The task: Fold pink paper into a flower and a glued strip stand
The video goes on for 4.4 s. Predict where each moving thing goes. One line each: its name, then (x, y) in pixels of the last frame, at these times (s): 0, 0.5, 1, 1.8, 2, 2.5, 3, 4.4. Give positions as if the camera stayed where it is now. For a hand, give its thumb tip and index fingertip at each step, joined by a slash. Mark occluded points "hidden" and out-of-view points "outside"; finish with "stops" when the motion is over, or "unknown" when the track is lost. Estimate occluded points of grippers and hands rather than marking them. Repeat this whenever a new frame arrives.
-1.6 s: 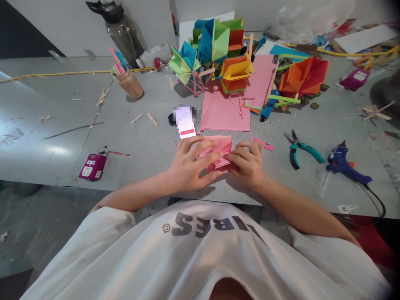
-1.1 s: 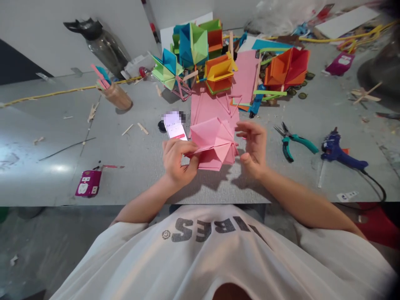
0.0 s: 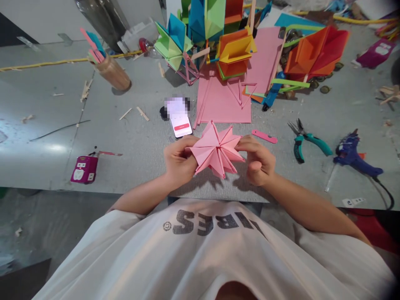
pink folded paper flower: (216, 149) (221, 152) (224, 159) (230, 161) (229, 153) (221, 146) (225, 151) (223, 149)
left hand: (211, 150)/(208, 150) (222, 157)/(210, 154) (223, 164)/(212, 158) (220, 163)/(212, 150) (220, 157)/(217, 150) (213, 144)/(209, 136) (208, 176)/(212, 124) (204, 133)/(213, 131)
right hand: (249, 168)/(234, 150) (234, 159)/(230, 156) (230, 161)/(230, 164) (237, 164)/(235, 162) (241, 158)/(237, 154) (234, 173)/(229, 136) (239, 149)/(241, 146) (244, 132)/(231, 132)

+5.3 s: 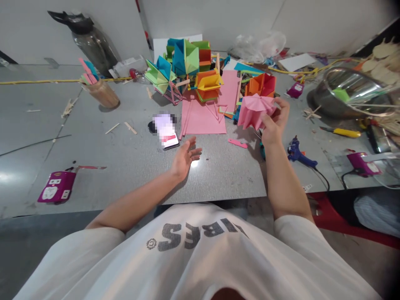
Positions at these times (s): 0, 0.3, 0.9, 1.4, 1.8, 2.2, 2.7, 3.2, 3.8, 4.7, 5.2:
pink paper strip triangle: (221, 110) (221, 110) (221, 110) (221, 110) (221, 110) (221, 110) (221, 110) (221, 110) (221, 110) (220, 110) (201, 150)
pink paper strip triangle: (213, 110) (213, 110) (213, 110) (213, 110) (214, 116) (213, 119) (214, 113) (214, 113) (214, 113) (209, 117) (203, 156)
left hand: (188, 140)/(195, 138) (194, 143)/(197, 142) (205, 149)/(202, 155) (204, 159)/(206, 156) (205, 158)/(206, 155) (205, 158)/(207, 155) (204, 156)/(205, 156) (194, 152)/(194, 155) (197, 152)/(199, 155) (201, 155)/(204, 155) (201, 154)/(204, 149)
right hand: (264, 112)/(270, 102) (271, 108)/(265, 113) (252, 119)/(251, 122) (220, 123)/(219, 117) (219, 121)/(214, 114) (212, 123)/(212, 117) (215, 129)/(217, 126) (223, 135)/(221, 131) (223, 127)/(223, 122) (211, 123)/(207, 124) (200, 149)/(201, 146)

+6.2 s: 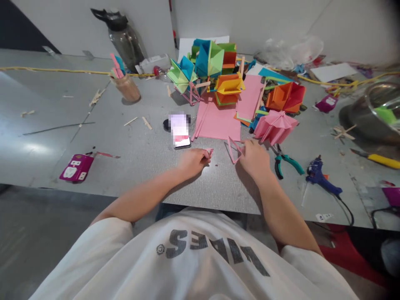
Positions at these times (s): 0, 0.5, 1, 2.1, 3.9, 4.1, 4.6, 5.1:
pink folded paper flower: (275, 127) (275, 127) (275, 127) (275, 127) (275, 127) (285, 130) (260, 109) (249, 106)
pink paper strip triangle: (208, 155) (177, 172) (179, 177) (187, 182) (198, 155) (201, 157) (205, 163) (202, 155)
long pink paper strip: (201, 121) (201, 121) (196, 127) (232, 200) (256, 178) (254, 182) (250, 191) (251, 175)
long pink paper strip: (197, 122) (197, 122) (194, 129) (235, 205) hidden hidden (292, 136) (279, 128)
left hand: (207, 160)/(208, 162) (180, 176)/(182, 177) (182, 180)/(184, 182) (195, 188)/(198, 183) (205, 157)/(207, 153) (207, 160)/(208, 155) (213, 166)/(211, 160) (208, 163)/(208, 154)
right hand: (244, 150)/(239, 146) (201, 129)/(197, 130) (198, 137)/(195, 140) (202, 182)/(209, 186) (298, 127)/(314, 118) (285, 134)/(300, 119) (271, 99)/(272, 102) (274, 84)/(267, 88)

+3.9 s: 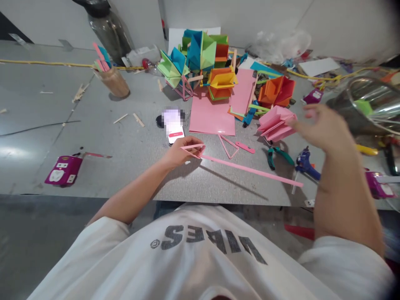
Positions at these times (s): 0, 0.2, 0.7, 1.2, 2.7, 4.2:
pink folded paper flower: (276, 123) (277, 123) (253, 103) (243, 99) stops
pink paper strip triangle: (194, 150) (197, 152) (202, 158) (198, 150) (200, 146) (143, 174)
pink paper strip triangle: (229, 147) (229, 147) (229, 147) (229, 147) (227, 141) (254, 151)
long pink paper strip: (251, 170) (249, 174) (245, 183) (247, 168) (235, 160) (204, 175)
long pink paper strip: hidden hidden (283, 129) (271, 121) (242, 148) (205, 162)
left hand: (202, 152)/(203, 148) (203, 156)/(204, 150) (209, 161)/(207, 155) (204, 158)/(204, 149) (201, 151)/(202, 145) (159, 181)/(156, 173)
right hand: (289, 120)/(303, 111) (277, 127)/(290, 112) (263, 93)/(265, 96) (266, 78)/(259, 82) (226, 143)/(223, 136) (250, 168)/(248, 171)

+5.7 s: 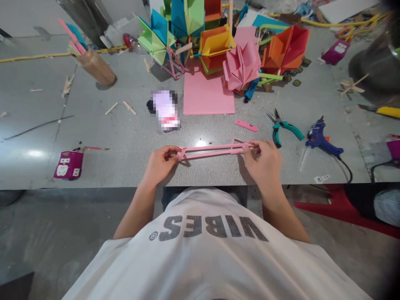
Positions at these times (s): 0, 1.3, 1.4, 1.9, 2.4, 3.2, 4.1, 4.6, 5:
pink paper strip triangle: (181, 154) (189, 162) (189, 160) (191, 164) (193, 170) (198, 164) (206, 152) stops
pink paper strip triangle: (244, 147) (233, 136) (233, 136) (233, 136) (233, 136) (202, 97) stops
long pink paper strip: (212, 154) (223, 148) (223, 148) (221, 138) (218, 138) (205, 131) (209, 117) stops
long pink paper strip: (211, 148) (221, 145) (221, 144) (218, 134) (215, 134) (201, 129) (203, 117) (201, 118) (199, 117)
left hand: (180, 158)/(181, 152) (188, 162)/(190, 160) (187, 160)/(188, 151) (186, 162)/(190, 164) (189, 166)/(189, 167) (190, 157)/(193, 158) (200, 154)/(199, 155) stops
right hand: (245, 146)/(249, 144) (206, 162)/(201, 157) (206, 161)/(202, 157) (205, 155)/(203, 156) (234, 123)/(248, 106) (200, 99)/(201, 95) (207, 157)/(206, 152) (211, 152)/(209, 153) (210, 153)/(210, 154)

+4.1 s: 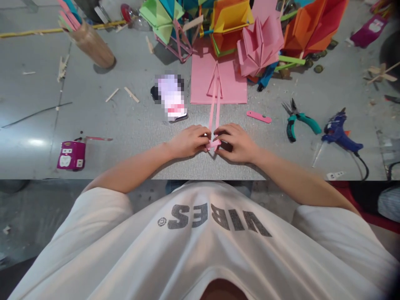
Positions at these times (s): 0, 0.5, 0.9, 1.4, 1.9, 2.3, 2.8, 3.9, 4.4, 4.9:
long pink paper strip: (212, 107) (210, 107) (208, 107) (208, 105) (206, 106) (202, 105) (203, 106) (203, 109) (201, 107) (202, 106)
blue hot glue gun: (338, 134) (338, 134) (338, 134) (338, 134) (338, 134) (338, 134) (338, 134) (338, 134) (337, 130) (315, 147)
right hand: (215, 150)/(214, 144) (220, 145)/(217, 145) (218, 146)/(218, 147) (219, 147)/(217, 148) (218, 148)/(219, 148) (219, 147)/(220, 148) (219, 147)/(218, 147) (321, 128)/(314, 117) (332, 135)/(347, 125) (295, 155)/(298, 149)

